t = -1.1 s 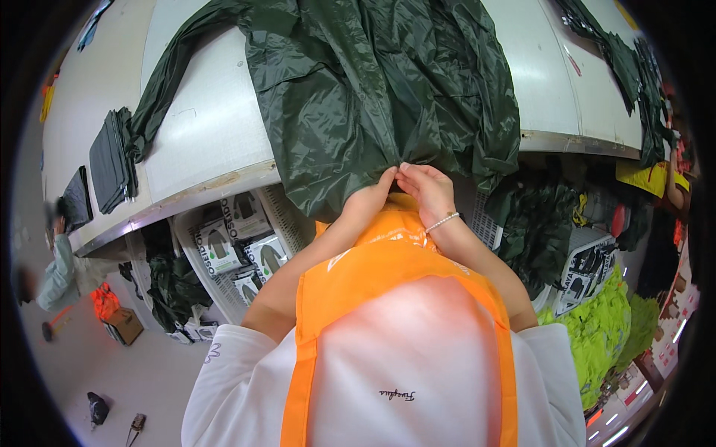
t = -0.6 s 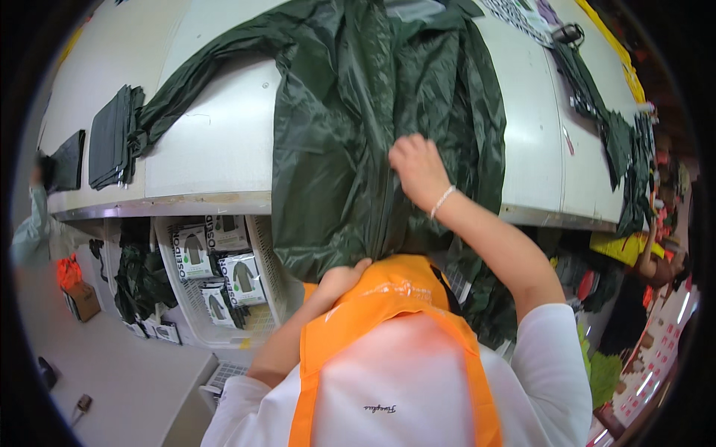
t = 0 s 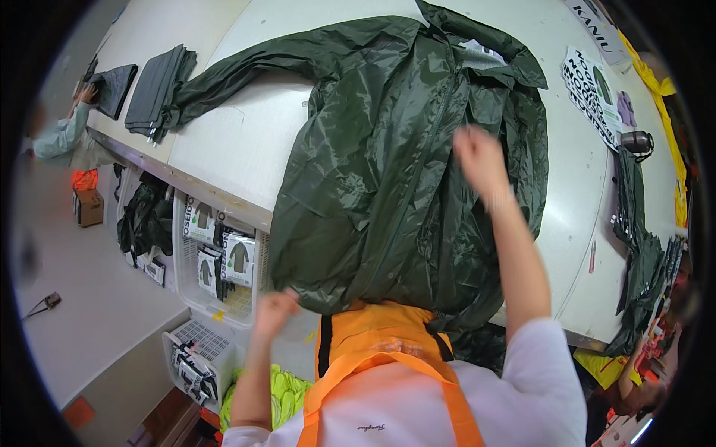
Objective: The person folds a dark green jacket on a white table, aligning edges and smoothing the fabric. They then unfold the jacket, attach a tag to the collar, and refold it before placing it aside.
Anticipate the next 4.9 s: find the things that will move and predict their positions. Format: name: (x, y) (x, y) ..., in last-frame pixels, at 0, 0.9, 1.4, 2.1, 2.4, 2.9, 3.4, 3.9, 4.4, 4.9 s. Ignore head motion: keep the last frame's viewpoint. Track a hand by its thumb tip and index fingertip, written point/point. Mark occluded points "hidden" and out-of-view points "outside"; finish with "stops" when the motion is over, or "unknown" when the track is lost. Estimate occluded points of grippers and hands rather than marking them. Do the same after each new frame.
dark green jacket: (412, 168) (414, 169) (421, 161) (430, 156) (432, 162) (429, 162) (413, 160) stops
left hand: (291, 297)/(294, 308) (280, 109)/(269, 114) (400, 13)/(378, 12) (463, 25)/(460, 15) (443, 76)/(449, 53) (443, 84)/(445, 56) (430, 88)/(441, 67) (321, 281)/(320, 282) (333, 242)/(335, 239) (400, 141)/(402, 135)
right hand: (456, 136)/(458, 143) (557, 224)/(552, 232) (537, 85)/(551, 93) (470, 47)/(484, 34) (462, 88)/(468, 86) (467, 73)/(468, 72) (503, 220)/(505, 222) (371, 395)/(371, 393) (407, 382)/(409, 381) (441, 138)/(444, 133)

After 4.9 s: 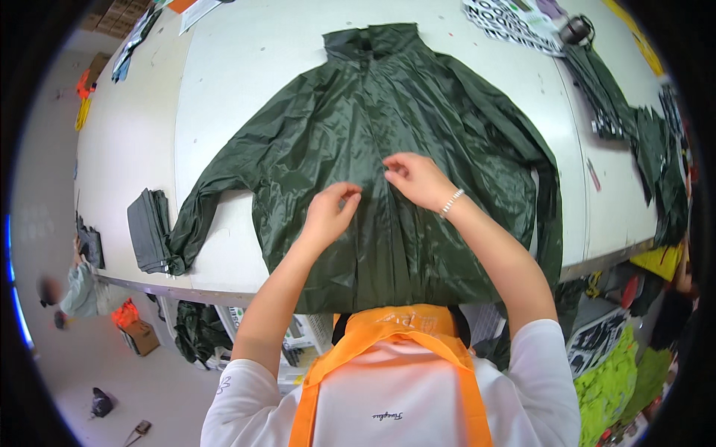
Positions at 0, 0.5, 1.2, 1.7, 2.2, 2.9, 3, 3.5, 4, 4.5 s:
dark green jacket: (383, 173) (399, 177) (394, 174) (394, 185) (387, 163) (399, 152) (399, 151) (399, 147) stops
small red thread snips: (593, 174) (593, 174) (593, 174) (593, 174) (598, 176) (406, 38) (405, 38) (396, 39) (397, 37) hidden
left hand: (356, 196)/(356, 189) (362, 82)/(349, 86) (366, 76)/(363, 85) (338, 79)/(334, 85) (376, 56)/(365, 65) (370, 35)/(364, 46) (370, 35)/(364, 46) (370, 29)/(370, 39) (370, 29)/(371, 39) (341, 191)/(340, 192)
right hand: (387, 175)/(390, 166) (374, 82)/(377, 75) (375, 79)/(372, 73) (455, 78)/(458, 69) (599, 185)/(603, 178) (411, 50)/(404, 35) (411, 50)/(403, 35) (396, 45)/(395, 34) (396, 44)/(394, 35) (570, 165)/(574, 160)

